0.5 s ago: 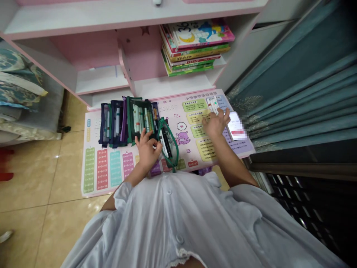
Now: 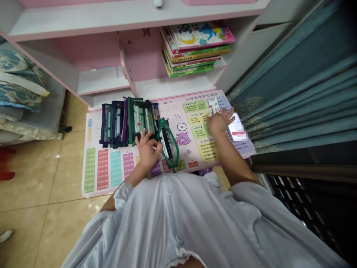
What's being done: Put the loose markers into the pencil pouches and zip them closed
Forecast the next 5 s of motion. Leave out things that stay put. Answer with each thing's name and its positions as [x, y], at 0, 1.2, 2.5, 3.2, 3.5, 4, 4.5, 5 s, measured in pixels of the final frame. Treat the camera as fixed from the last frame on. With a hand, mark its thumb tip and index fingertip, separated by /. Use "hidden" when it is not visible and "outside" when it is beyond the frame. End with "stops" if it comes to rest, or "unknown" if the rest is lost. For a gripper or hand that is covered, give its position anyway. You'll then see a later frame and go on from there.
white marker: [211, 109] [166, 145] hidden hidden hidden hidden hidden hidden
white marker: [214, 107] [214, 107] [214, 108] [210, 108] [187, 120] [168, 140] [164, 142] [165, 145]
right hand: [210, 118]/[213, 116] [170, 152]/[173, 154] [214, 117]/[218, 114] [210, 117]/[211, 118] [190, 131]/[193, 134] [172, 148]/[174, 151] [166, 150]/[170, 153] [206, 118]/[207, 117]

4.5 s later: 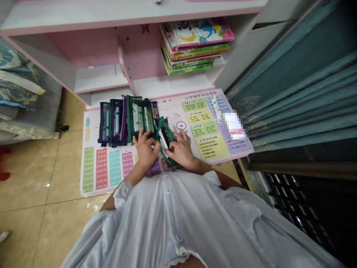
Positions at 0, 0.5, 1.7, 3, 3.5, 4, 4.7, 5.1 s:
green mesh pencil pouch: [166, 143] [167, 144] [169, 144] [167, 145] [172, 144] stops
white marker: [215, 108] [215, 108] [198, 111] [177, 143] stops
white marker with green band: [217, 106] [217, 106] [217, 106] [217, 106] [217, 106] [217, 106] [216, 104] [206, 109]
left hand: [156, 142]/[156, 147] [156, 142]/[156, 147] [160, 143]/[162, 143] [157, 143]/[157, 145] [161, 143]/[162, 145] stops
right hand: [165, 149]/[170, 151] [206, 117]/[206, 116] [201, 119]/[201, 123] [176, 141]/[176, 144] [181, 139]/[181, 141] [201, 119]/[202, 121] [217, 112]/[218, 111] [206, 116]/[206, 118]

